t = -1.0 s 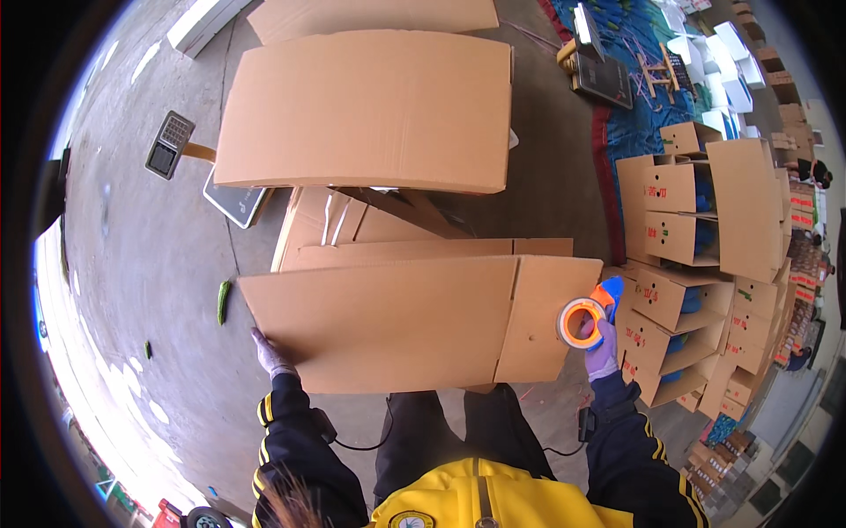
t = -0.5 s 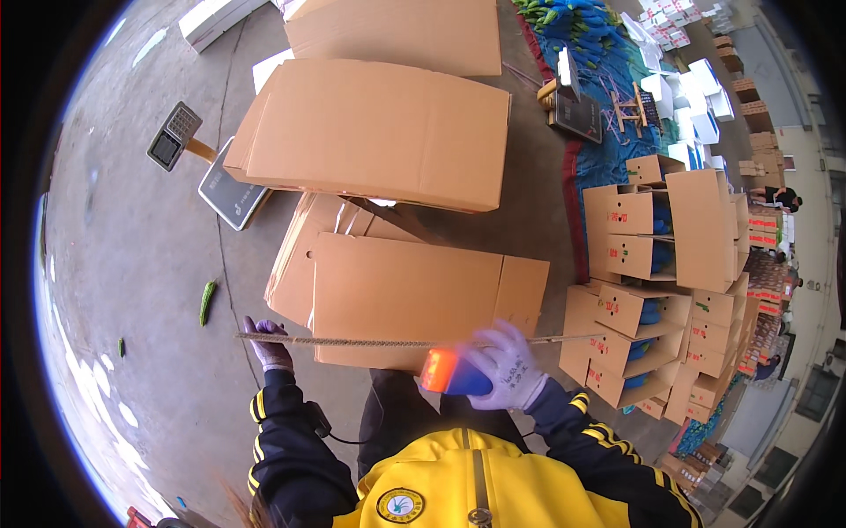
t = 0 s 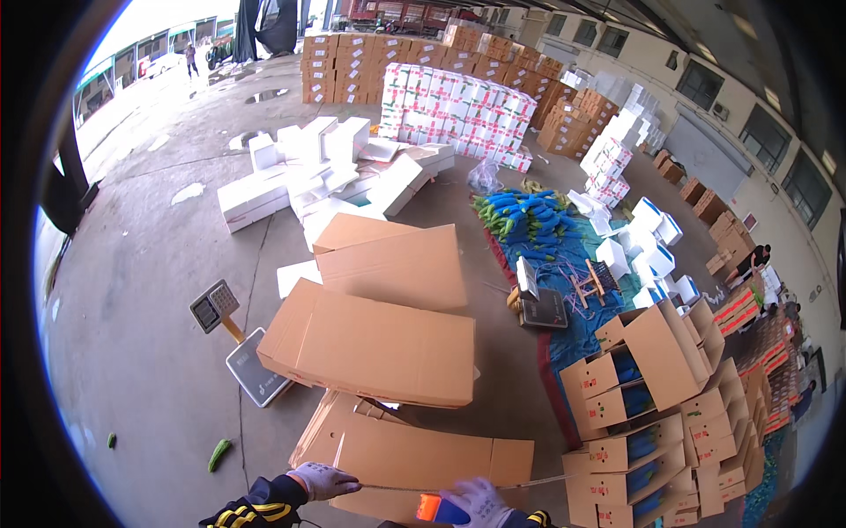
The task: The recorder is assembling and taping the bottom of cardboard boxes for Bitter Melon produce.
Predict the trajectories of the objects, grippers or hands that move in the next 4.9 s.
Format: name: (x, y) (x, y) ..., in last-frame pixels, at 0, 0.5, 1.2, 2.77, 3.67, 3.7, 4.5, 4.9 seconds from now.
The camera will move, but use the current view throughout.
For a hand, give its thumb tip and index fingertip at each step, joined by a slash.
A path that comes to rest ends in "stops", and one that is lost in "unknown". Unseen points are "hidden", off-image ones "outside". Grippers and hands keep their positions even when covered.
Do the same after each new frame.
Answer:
brown cardboard bitter melon box: (423, 490) (425, 489) (416, 464) (436, 474) (423, 478) (420, 484) (411, 485) (396, 486)
orange and blue tape dispenser: (440, 510) (428, 511) hidden (487, 504) (493, 504) (497, 501) (463, 496) (405, 494)
left hand: (360, 490)/(353, 484) (356, 473)/(352, 468) (304, 452)/(294, 432) (391, 491)/(392, 467) (418, 499)/(423, 476) (423, 502)/(428, 477) (442, 489)/(456, 494) (347, 477)/(348, 480)
right hand: (454, 527)/(443, 493) (446, 519)/(433, 505) outside/(443, 521) (473, 514)/(479, 502) (485, 521)/(490, 489) (492, 518)/(500, 484) (484, 510)/(470, 476) (443, 514)/(421, 483)

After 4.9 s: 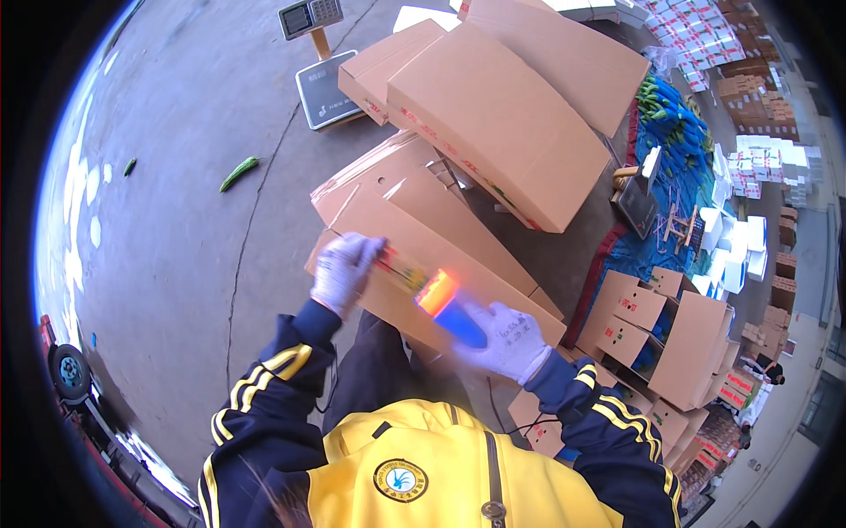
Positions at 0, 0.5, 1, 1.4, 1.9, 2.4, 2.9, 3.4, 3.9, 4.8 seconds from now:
brown cardboard bitter melon box: (430, 284) (419, 280) (418, 282) (445, 300) (451, 300) (452, 298) (427, 290) (458, 155) (566, 111) (566, 111)
orange and blue tape dispenser: (449, 308) (381, 275) (424, 297) (505, 346) (569, 387) (549, 370) (529, 352) (508, 334) stops
left hand: (378, 243)/(376, 248) (342, 222)/(334, 219) (367, 215)/(352, 194) (426, 257)/(425, 224) (452, 308)/(462, 278) (445, 308)/(457, 279) (325, 217)/(313, 218) (190, 138)/(223, 114) (245, 281)/(251, 279) (181, 365)/(182, 365)
right hand: (459, 348)/(461, 297) (392, 305)/(391, 254) (436, 328)/(431, 276) (518, 370)/(510, 327) (575, 408)/(573, 374) (497, 359)/(493, 342) (510, 336)/(527, 332) (565, 280)/(585, 259) (493, 372)/(485, 367) (306, 243)/(316, 242)

